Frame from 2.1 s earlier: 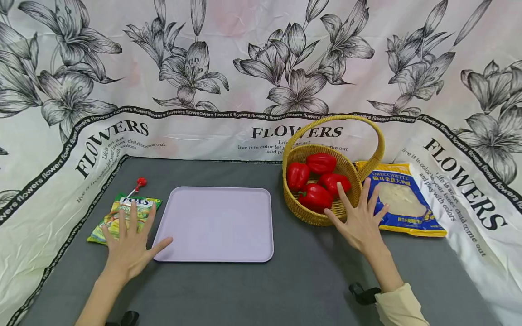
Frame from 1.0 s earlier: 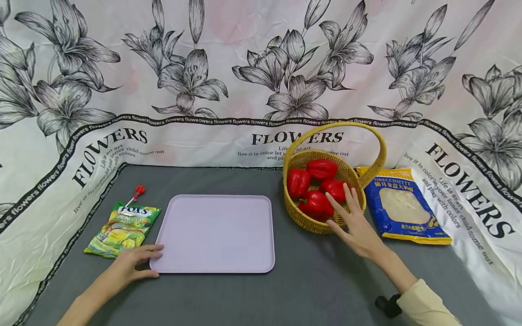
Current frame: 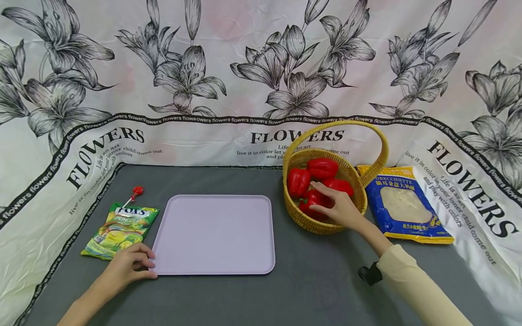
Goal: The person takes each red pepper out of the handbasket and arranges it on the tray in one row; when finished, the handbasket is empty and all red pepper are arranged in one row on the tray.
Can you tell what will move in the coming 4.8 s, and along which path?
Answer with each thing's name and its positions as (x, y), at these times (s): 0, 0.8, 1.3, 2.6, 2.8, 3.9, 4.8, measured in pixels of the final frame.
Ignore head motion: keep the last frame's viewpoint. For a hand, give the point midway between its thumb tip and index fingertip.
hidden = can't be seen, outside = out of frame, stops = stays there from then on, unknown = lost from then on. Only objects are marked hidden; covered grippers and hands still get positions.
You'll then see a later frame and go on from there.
red bell pepper: (316, 205) (312, 202) (318, 202) (320, 197) (320, 196) (268, 195) (222, 195)
right hand: (315, 196) (318, 197) (327, 196) (330, 191) (331, 190) (279, 188) (232, 189)

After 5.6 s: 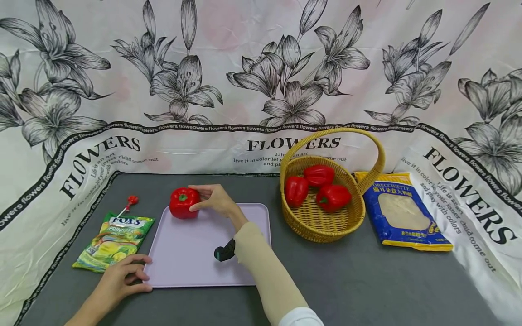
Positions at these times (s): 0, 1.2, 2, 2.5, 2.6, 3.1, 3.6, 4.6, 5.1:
red bell pepper: (184, 203) (176, 203) stops
right hand: (195, 197) (187, 196) (185, 195) (204, 194) (210, 196) (248, 204) (301, 202) (333, 195) (335, 192)

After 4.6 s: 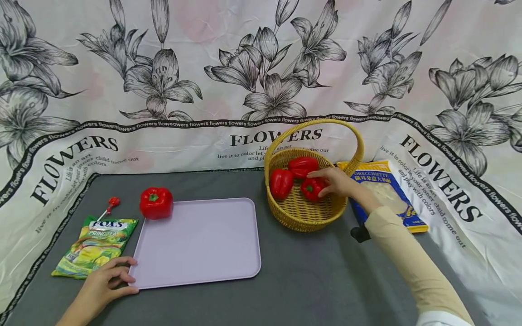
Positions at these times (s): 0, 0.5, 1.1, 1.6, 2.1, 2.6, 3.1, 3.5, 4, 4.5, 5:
red bell pepper: (314, 188) (310, 190) (313, 187) (312, 187) (299, 187) (264, 198) (230, 200) (215, 199) (196, 200) (185, 200) (185, 201)
right hand: (316, 186) (318, 183) (322, 181) (322, 181) (309, 179) (273, 191) (240, 193) (225, 192) (206, 192) (194, 193) (196, 191)

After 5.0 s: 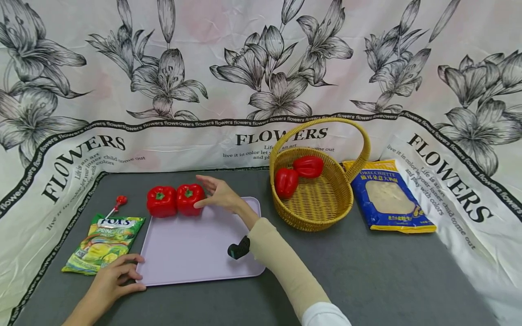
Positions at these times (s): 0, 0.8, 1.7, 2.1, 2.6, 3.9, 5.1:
red bell pepper: (286, 182) (286, 182) (286, 183) (285, 185) (287, 186) (293, 186) (263, 196)
right hand: (201, 190) (276, 185) (300, 172) (297, 177) (297, 180) (301, 181) (272, 190)

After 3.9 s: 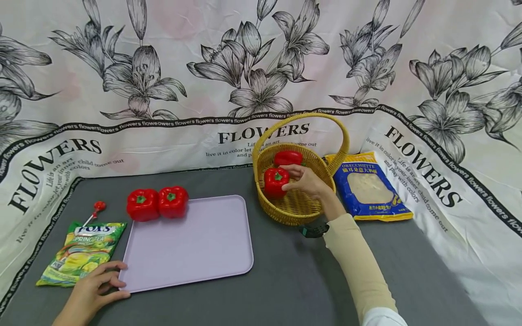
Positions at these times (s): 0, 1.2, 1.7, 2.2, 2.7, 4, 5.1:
red bell pepper: (277, 182) (247, 194) (223, 198) (210, 199) (201, 200) stops
right hand: (285, 177) (256, 187) (231, 191) (218, 193) (210, 193) (301, 164) (303, 161)

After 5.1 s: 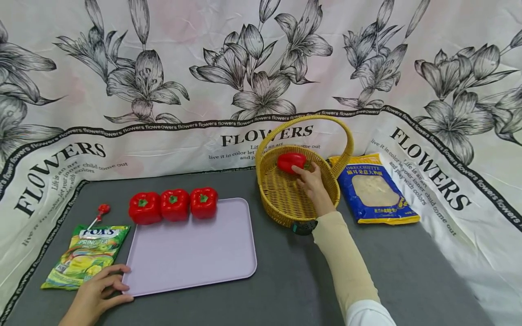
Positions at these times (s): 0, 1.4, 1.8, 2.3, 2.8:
red bell pepper: (291, 163) (283, 177) (293, 182) (285, 184) (254, 197)
right hand: (307, 163) (293, 173) (304, 177) (296, 178) (266, 191)

